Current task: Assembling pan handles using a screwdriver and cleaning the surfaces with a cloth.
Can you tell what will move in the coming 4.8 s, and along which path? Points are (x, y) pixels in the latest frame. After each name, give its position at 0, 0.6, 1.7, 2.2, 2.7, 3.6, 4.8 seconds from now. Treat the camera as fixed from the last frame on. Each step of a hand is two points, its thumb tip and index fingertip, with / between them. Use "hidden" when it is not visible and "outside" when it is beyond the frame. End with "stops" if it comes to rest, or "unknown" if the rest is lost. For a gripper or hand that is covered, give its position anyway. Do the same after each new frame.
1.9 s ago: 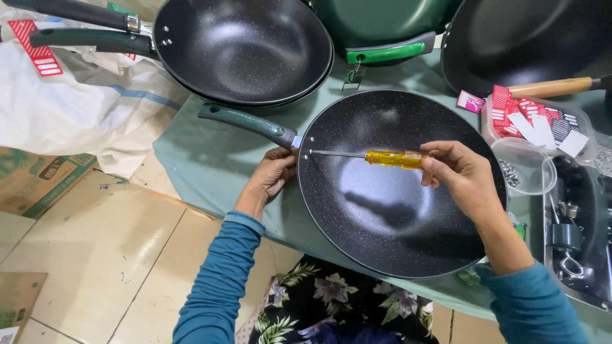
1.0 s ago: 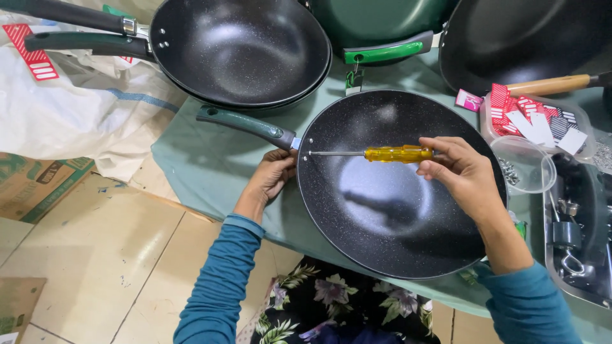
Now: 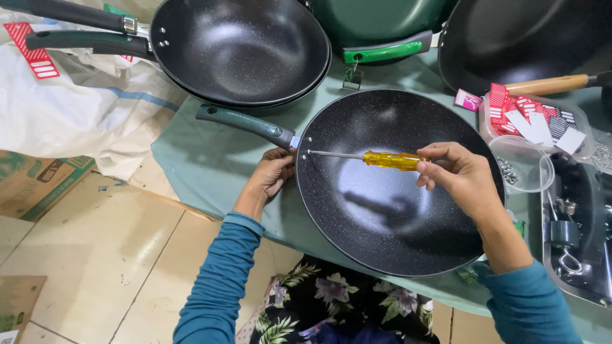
yellow-handled screwdriver: (375, 159) (375, 160) (408, 167) (576, 281) (529, 250) (528, 242) (528, 242)
green patterned cloth: (486, 262) (486, 262) (486, 262) (486, 262) (495, 245) (485, 252) (284, 128)
left hand: (303, 156)/(299, 151) (303, 156)/(300, 151) (270, 179)/(272, 171) (531, 323)/(544, 305) (504, 269)/(514, 254) (501, 272)/(518, 237) (243, 136)/(256, 134)
right hand: (419, 167)/(420, 153) (424, 166)/(420, 158) (452, 175)/(455, 159) outside (531, 287)/(545, 286) (494, 252)/(506, 236) (297, 122)/(281, 98)

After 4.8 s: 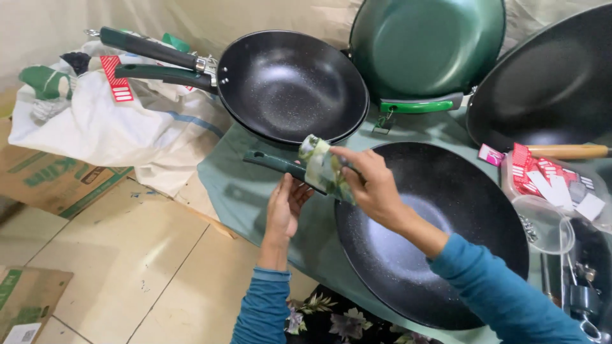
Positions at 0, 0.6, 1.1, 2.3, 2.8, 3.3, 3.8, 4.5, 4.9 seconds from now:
green patterned cloth: (325, 168) (257, 181) (265, 179) (287, 187) (290, 191) (278, 185) (392, 172) (413, 208) (432, 268)
left hand: (288, 172)/(300, 171) (253, 192)/(286, 198) (244, 191)/(294, 182) (245, 175)/(261, 165) (237, 176)/(260, 165) (258, 181)/(275, 169) (311, 187)/(315, 177) stops
right hand: (344, 170)/(335, 150) (260, 187)/(247, 178) (268, 182)/(256, 165) (298, 198)/(281, 182) (304, 198)/(288, 188) (308, 193)/(285, 185) (400, 179)/(398, 159) (427, 213)/(415, 189) (441, 274)/(421, 243)

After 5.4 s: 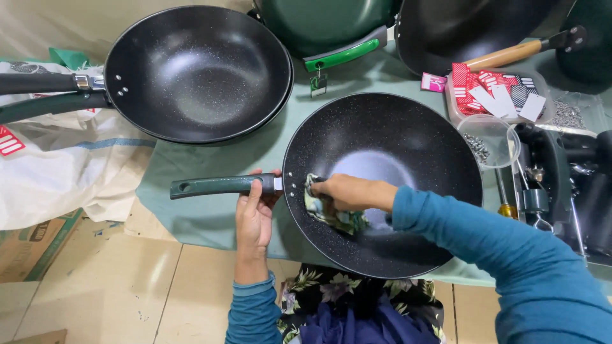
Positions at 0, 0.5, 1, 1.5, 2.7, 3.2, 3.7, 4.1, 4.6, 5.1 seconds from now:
green patterned cloth: (331, 207) (339, 103) (387, 232) (323, 205) (311, 224) (329, 217) (397, 123) (369, 236) (374, 164) (420, 222)
right hand: (337, 202)/(317, 198) (345, 116)/(343, 120) (395, 234)/(379, 225) (338, 204)/(320, 194) (307, 229)/(304, 214) (332, 219)/(325, 205) (395, 125)/(394, 123) (361, 229)/(357, 215) (375, 149)/(369, 144) (417, 209)/(404, 201)

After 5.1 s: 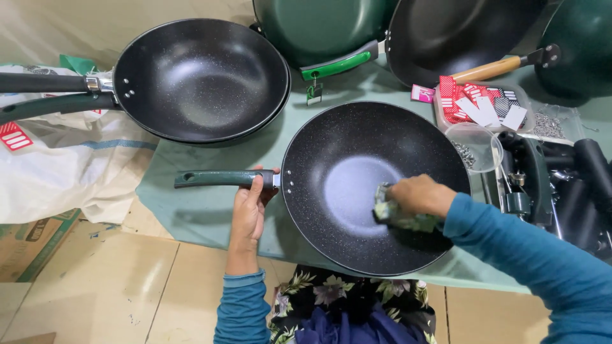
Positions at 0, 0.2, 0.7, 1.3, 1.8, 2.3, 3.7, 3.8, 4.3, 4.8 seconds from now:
green wok with black speckled interior and dark green handle: (375, 188) (376, 188) (375, 188) (376, 190) (374, 191) (375, 191) (386, 113) (387, 105) (391, 87) (399, 96)
green patterned cloth: (402, 210) (403, 135) (320, 119) (434, 136) (498, 201) (495, 241) stops
left hand: (259, 177)/(261, 167) (258, 176)/(263, 166) (259, 177)/(262, 168) (259, 174)/(263, 164) (258, 173)/(261, 164) (260, 172)/(262, 162) (257, 135)/(279, 143) (253, 128)/(277, 135) (260, 113)/(262, 107) (262, 121)/(265, 111)
right hand: (406, 211)/(394, 203) (415, 132)/(409, 127) (311, 127)/(300, 125) (422, 133)/(422, 118) (484, 193)/(489, 188) (464, 183)/(470, 178) (477, 103)/(475, 110) (480, 100)/(476, 109) (484, 84)/(482, 91) (486, 109)/(487, 114)

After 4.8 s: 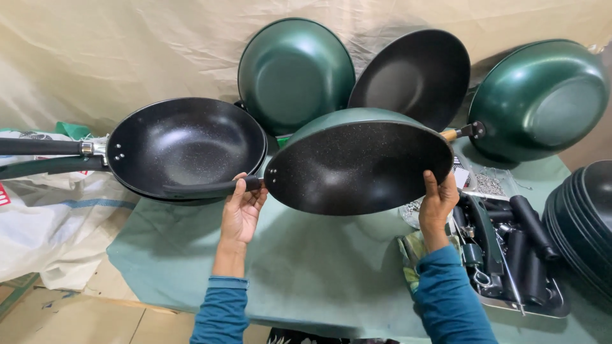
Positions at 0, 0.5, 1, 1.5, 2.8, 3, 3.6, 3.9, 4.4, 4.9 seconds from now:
green wok with black speckled interior and dark green handle: (358, 161) (361, 178) (363, 209) (345, 226) (331, 232) (328, 231) (319, 234) (319, 234) (323, 234) (324, 234)
green patterned cloth: (414, 258) (414, 258) (414, 258) (414, 258) (404, 269) (378, 267) (266, 271) (211, 220) (231, 224) (229, 225)
left hand: (241, 181)/(244, 173) (242, 202)/(273, 200) (264, 226)/(279, 216) (267, 249)/(276, 242) (279, 271)/(267, 263) (281, 270)/(267, 257) (292, 248)/(301, 241) (231, 230)/(208, 212) (259, 237)/(254, 214) (257, 236)/(250, 217)
right hand: (430, 172)/(432, 176) (434, 195)/(442, 190) (433, 217)/(438, 210) (412, 220)/(416, 200) (437, 270)/(435, 248) (435, 266)/(454, 245) (305, 266)/(305, 242) (346, 211)/(344, 197) (338, 214)/(338, 199) (338, 214)/(338, 199)

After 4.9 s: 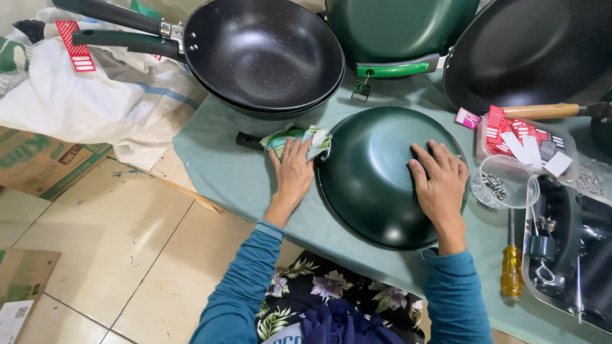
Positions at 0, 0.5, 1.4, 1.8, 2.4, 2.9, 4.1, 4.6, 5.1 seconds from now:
green patterned cloth: (298, 141) (273, 135) (317, 151) (361, 129) (387, 134) (396, 99) (451, 129) (484, 177) (462, 165)
left hand: (312, 163)/(310, 142) (288, 155)/(286, 139) (326, 172)/(322, 154) (368, 152)/(370, 128) (384, 166)/(399, 141) (393, 108)/(386, 100) (442, 164)/(453, 142) (467, 219)/(472, 208) (427, 204)/(453, 189)
right hand: (412, 161)/(415, 146) (413, 162)/(416, 147) (413, 162)/(415, 147) (413, 161)/(415, 147) (420, 161)/(419, 151) (441, 171)/(442, 167) (509, 181)/(538, 181) (524, 191)/(528, 186) (487, 187)/(464, 183)

